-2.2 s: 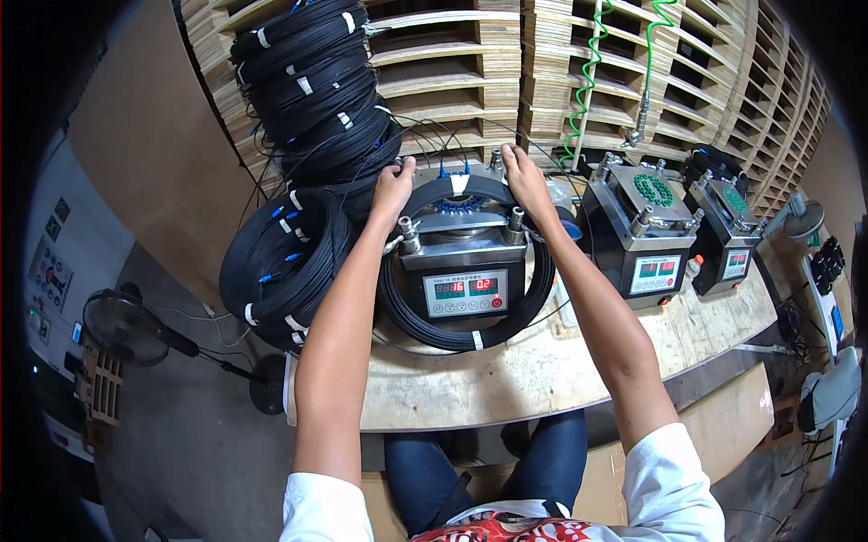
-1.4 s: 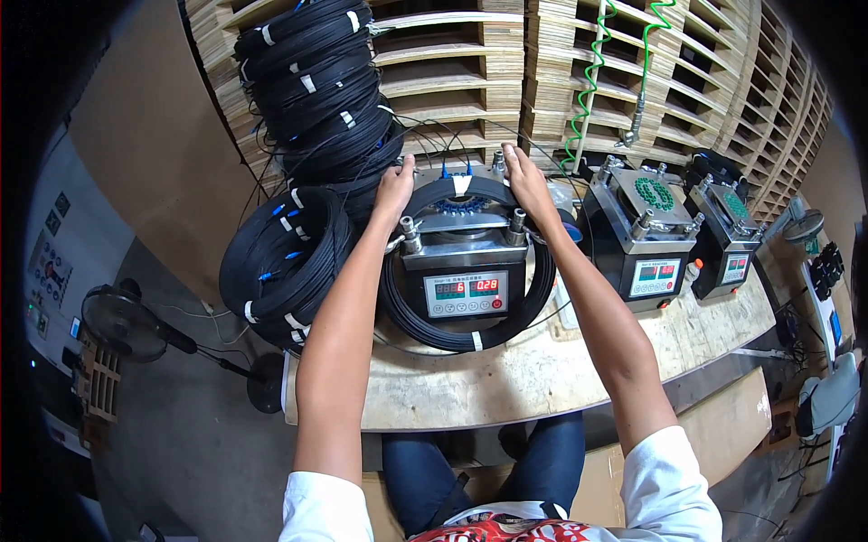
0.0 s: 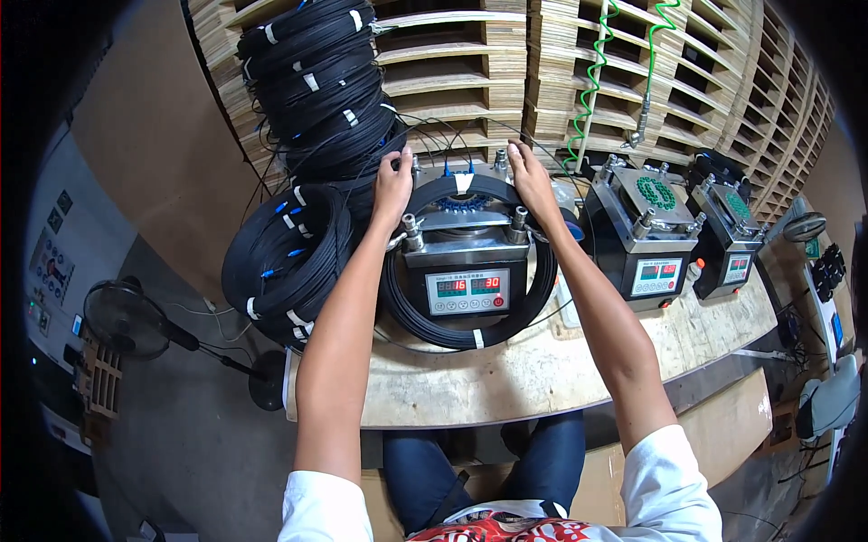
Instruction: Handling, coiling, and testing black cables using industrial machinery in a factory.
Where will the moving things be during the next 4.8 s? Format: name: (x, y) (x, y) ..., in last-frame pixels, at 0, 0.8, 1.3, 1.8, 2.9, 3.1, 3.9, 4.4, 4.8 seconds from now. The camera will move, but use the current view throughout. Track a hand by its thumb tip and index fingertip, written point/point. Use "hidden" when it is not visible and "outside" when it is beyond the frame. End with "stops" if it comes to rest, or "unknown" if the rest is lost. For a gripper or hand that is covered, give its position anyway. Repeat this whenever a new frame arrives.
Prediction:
left hand: (410, 149)/(399, 157) (414, 153)/(402, 158) (418, 155)/(400, 157) (418, 150)/(416, 158) (426, 155)/(418, 162) (409, 161)/(404, 165) (417, 168)/(408, 160) (408, 154)/(405, 164) (407, 149)/(411, 157)
right hand: (512, 146)/(513, 142) (512, 147)/(512, 146) (514, 149)/(510, 143) (523, 165)/(520, 150) (508, 143)/(518, 143) (485, 146)/(504, 136) (494, 156)/(488, 146) (505, 168)/(506, 155) (502, 169)/(501, 157)

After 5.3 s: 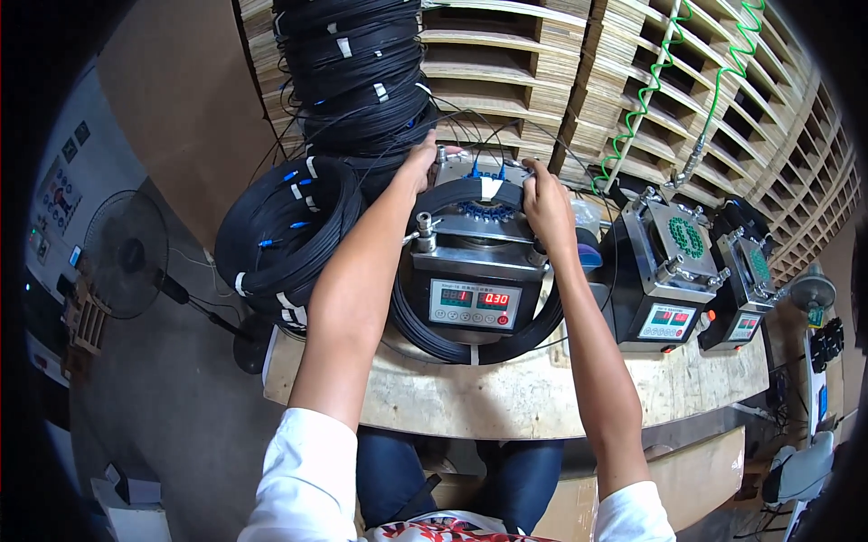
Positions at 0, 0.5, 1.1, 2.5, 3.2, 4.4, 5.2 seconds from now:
left hand: (435, 133)/(459, 148) (437, 155)/(438, 155) (403, 233)/(396, 213) (442, 258)/(411, 201) (441, 258)/(410, 205) (438, 262)/(408, 209) (442, 187)/(436, 179)
right hand: (531, 179)/(529, 162) (537, 172)/(535, 162) (533, 173)/(532, 166) (550, 262)/(561, 253) (538, 255)/(553, 266) (491, 177)/(506, 175) (521, 168)/(531, 170)

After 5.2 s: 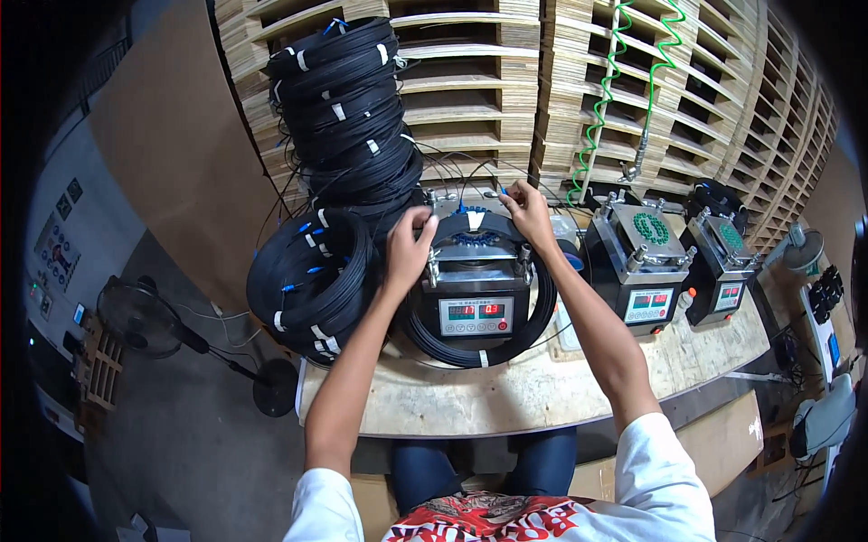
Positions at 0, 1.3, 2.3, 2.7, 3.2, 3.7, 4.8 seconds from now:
left hand: (438, 224)/(432, 218) (467, 200)/(461, 197) (375, 286)/(379, 263) (380, 264)/(386, 231) (380, 291)/(384, 266) (385, 293)/(385, 282) (393, 273)/(390, 267)
right hand: (500, 198)/(509, 198) (509, 194)/(511, 189) (572, 244)/(562, 215) (534, 216)/(525, 201) (557, 236)/(548, 223) (549, 255)/(545, 240) (554, 246)/(553, 246)

